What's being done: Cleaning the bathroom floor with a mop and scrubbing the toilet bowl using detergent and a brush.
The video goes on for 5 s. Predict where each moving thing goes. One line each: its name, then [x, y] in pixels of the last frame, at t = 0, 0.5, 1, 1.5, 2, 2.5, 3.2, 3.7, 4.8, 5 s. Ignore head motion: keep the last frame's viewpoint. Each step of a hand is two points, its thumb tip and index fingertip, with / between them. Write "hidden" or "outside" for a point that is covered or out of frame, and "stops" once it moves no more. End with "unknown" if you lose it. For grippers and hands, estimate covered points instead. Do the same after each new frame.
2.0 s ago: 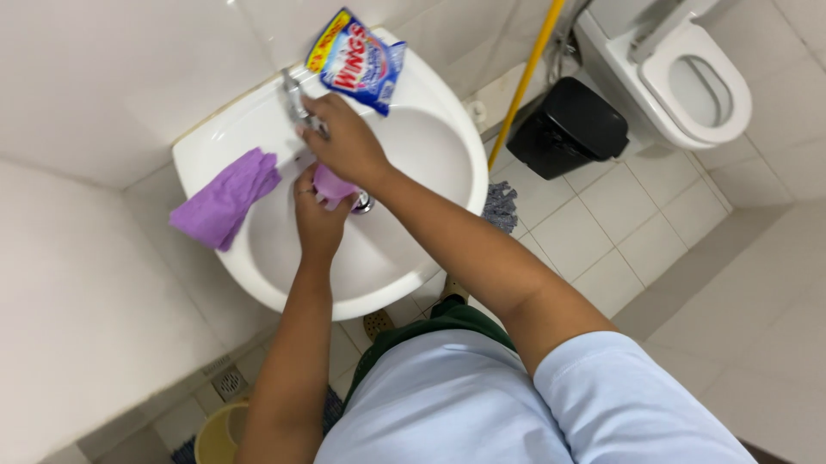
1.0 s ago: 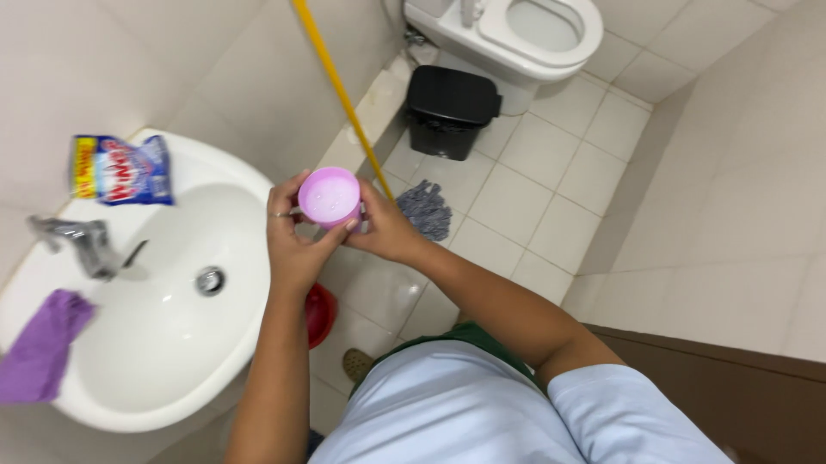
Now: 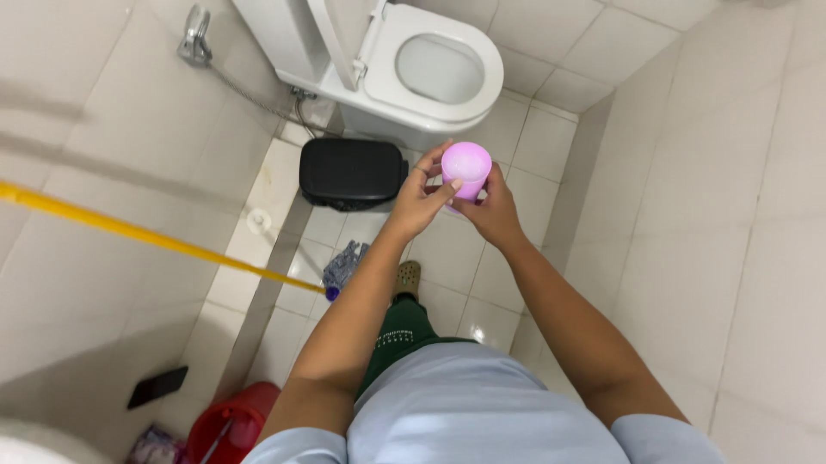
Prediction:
pink plastic cup: [466, 170] [498, 58] outside outside outside [444, 20] [424, 10] outside [278, 315] [200, 370]
left hand: [459, 184]/[448, 144] [484, 74]/[478, 50] outside [445, 3]/[442, 8] [424, 35]/[428, 42] [435, 74]/[435, 73] [412, 71]/[405, 67] [416, 69]/[407, 63] [313, 315]/[276, 341] [277, 392]/[238, 421]
right hand: [451, 201]/[469, 162] [480, 101]/[501, 67] [487, 26]/outside [468, 18]/outside [462, 29]/[455, 16] [461, 45]/[447, 29] [443, 37]/[426, 14] [438, 28]/[434, 8] [313, 315]/[269, 299] [247, 365]/[196, 345]

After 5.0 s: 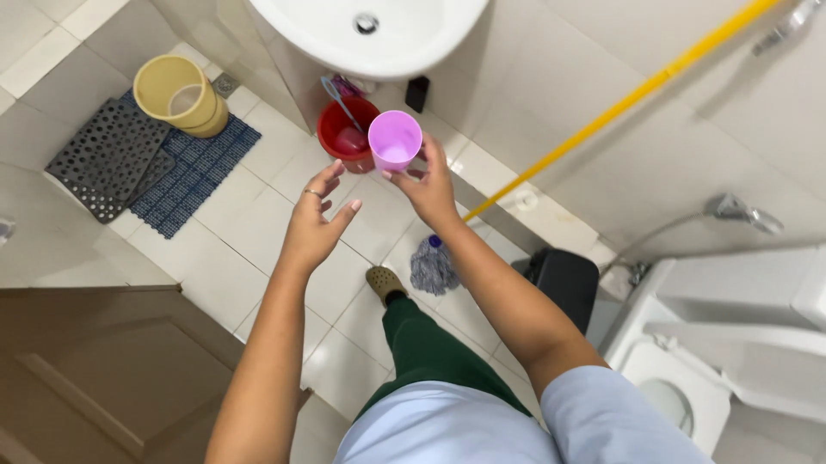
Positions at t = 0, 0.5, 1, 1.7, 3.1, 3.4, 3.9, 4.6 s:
pink plastic cup: [395, 140] [352, 3] [334, 1] outside hidden hidden hidden hidden
left hand: [360, 204]/[338, 165] [284, 93]/[267, 53] [288, 32]/[281, 5] [290, 49]/[281, 22] [630, 280]/[646, 257] [657, 291]/[663, 268] [656, 294]/[658, 275] [599, 274]/[600, 255]
right hand: [385, 175]/[410, 132] [351, 34]/outside [335, 33]/[350, 3] [339, 38]/[365, 5] [633, 301]/[655, 286] [671, 303]/[688, 292] [648, 295]/[654, 288] [591, 263]/[592, 256]

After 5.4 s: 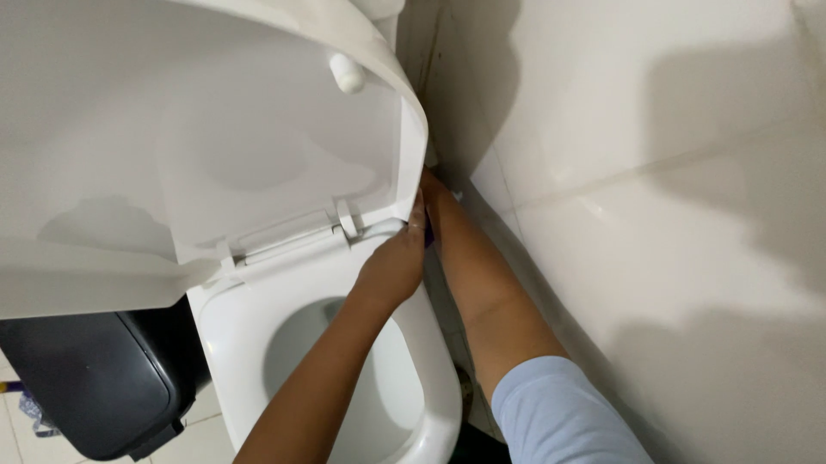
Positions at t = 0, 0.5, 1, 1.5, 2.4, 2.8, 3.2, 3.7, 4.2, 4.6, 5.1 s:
blue toilet brush with white bristles: [401, 181] [435, 195] [455, 272] outside [307, 381] [263, 378] [278, 405] [283, 338] [243, 353] [243, 370] [296, 340]
left hand: [409, 248]/[416, 202] [411, 218]/[406, 171] [404, 291]/[410, 235] [460, 431]/[464, 412] [251, 413]/[262, 365] [257, 403]/[269, 358] [247, 391]/[256, 346] [237, 394]/[250, 348] [244, 388]/[256, 340] [248, 380]/[263, 334] [260, 379]/[276, 339]
right hand: [384, 166]/[390, 151] [422, 192]/[433, 200] [454, 275]/[459, 263] outside [363, 410]/[360, 372] [324, 403]/[318, 367] [337, 433]/[327, 390] [321, 357]/[329, 323] [312, 344]/[305, 323] [306, 391]/[306, 354] [380, 371]/[372, 333]

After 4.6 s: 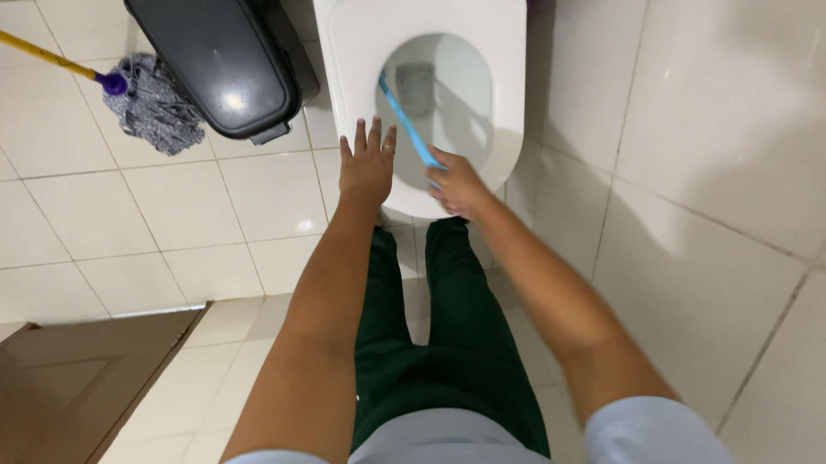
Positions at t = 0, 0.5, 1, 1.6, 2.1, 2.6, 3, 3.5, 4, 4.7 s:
blue toilet brush with white bristles: [404, 121] [451, 100] [440, 177] [440, 181] [414, 129] [419, 89] [414, 167] [403, 158] [425, 201] [481, 103]
left hand: [376, 167]/[391, 129] [387, 168]/[402, 134] [384, 169]/[403, 134] [388, 178]/[406, 143] [389, 177]/[402, 141] [362, 193]/[362, 149] [399, 223]/[407, 196] [399, 232]/[407, 206] [389, 228]/[394, 201] [398, 220]/[402, 193]
right hand: [428, 176]/[424, 153] [491, 168]/[483, 138] [478, 214]/[480, 191] [487, 233]/[472, 199] [440, 170]/[434, 148] [428, 136]/[423, 117] [456, 223]/[446, 195] [441, 205]/[430, 176] [477, 246]/[464, 217] [505, 160]/[507, 135]

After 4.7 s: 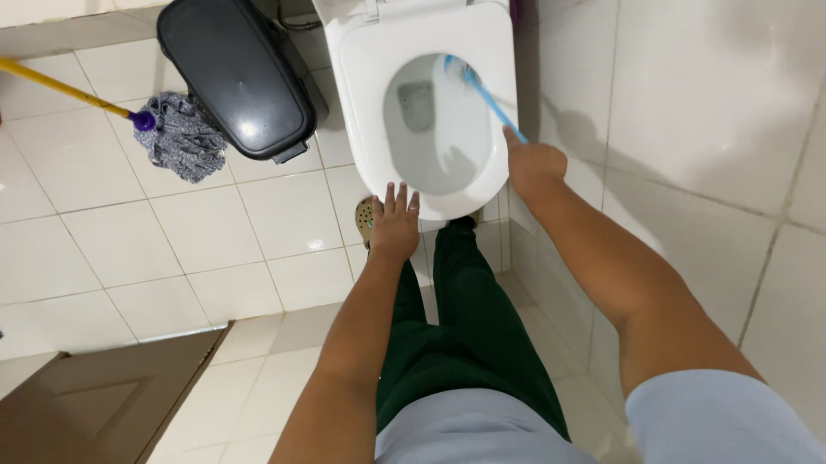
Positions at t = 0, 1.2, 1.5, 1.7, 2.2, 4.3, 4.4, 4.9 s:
blue toilet brush with white bristles: [488, 101] [403, 155] [476, 163] [469, 84] [497, 101] [454, 183] [454, 180] [454, 190]
left hand: [409, 217]/[413, 190] [376, 224]/[377, 197] [396, 218]/[402, 188] [397, 214]/[404, 185] [399, 212]/[401, 183] outside outside outside
right hand: [513, 154]/[515, 131] [416, 191]/[417, 165] [519, 186]/[502, 173] [501, 128]/[498, 112] [530, 151]/[516, 128] [476, 221]/[483, 212] [478, 220]/[483, 207] [474, 223]/[483, 218]

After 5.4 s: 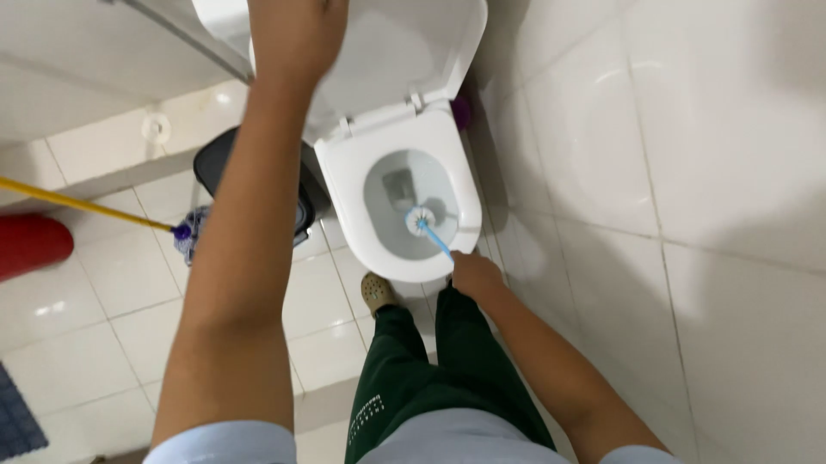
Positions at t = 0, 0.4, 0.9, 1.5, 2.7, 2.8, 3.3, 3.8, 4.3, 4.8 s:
blue toilet brush with white bristles: [434, 237] [454, 218] [414, 233] [467, 196] [448, 245] [445, 226] [421, 234] [452, 223] [456, 228] [448, 229]
right hand: [455, 273]/[454, 260] [467, 255]/[470, 256] [439, 281]/[438, 254] [489, 223]/[499, 243] [477, 274]/[472, 251] [469, 272]/[465, 250] [428, 263]/[433, 245] [453, 242]/[462, 231] [457, 257]/[468, 245] [471, 277]/[471, 260]

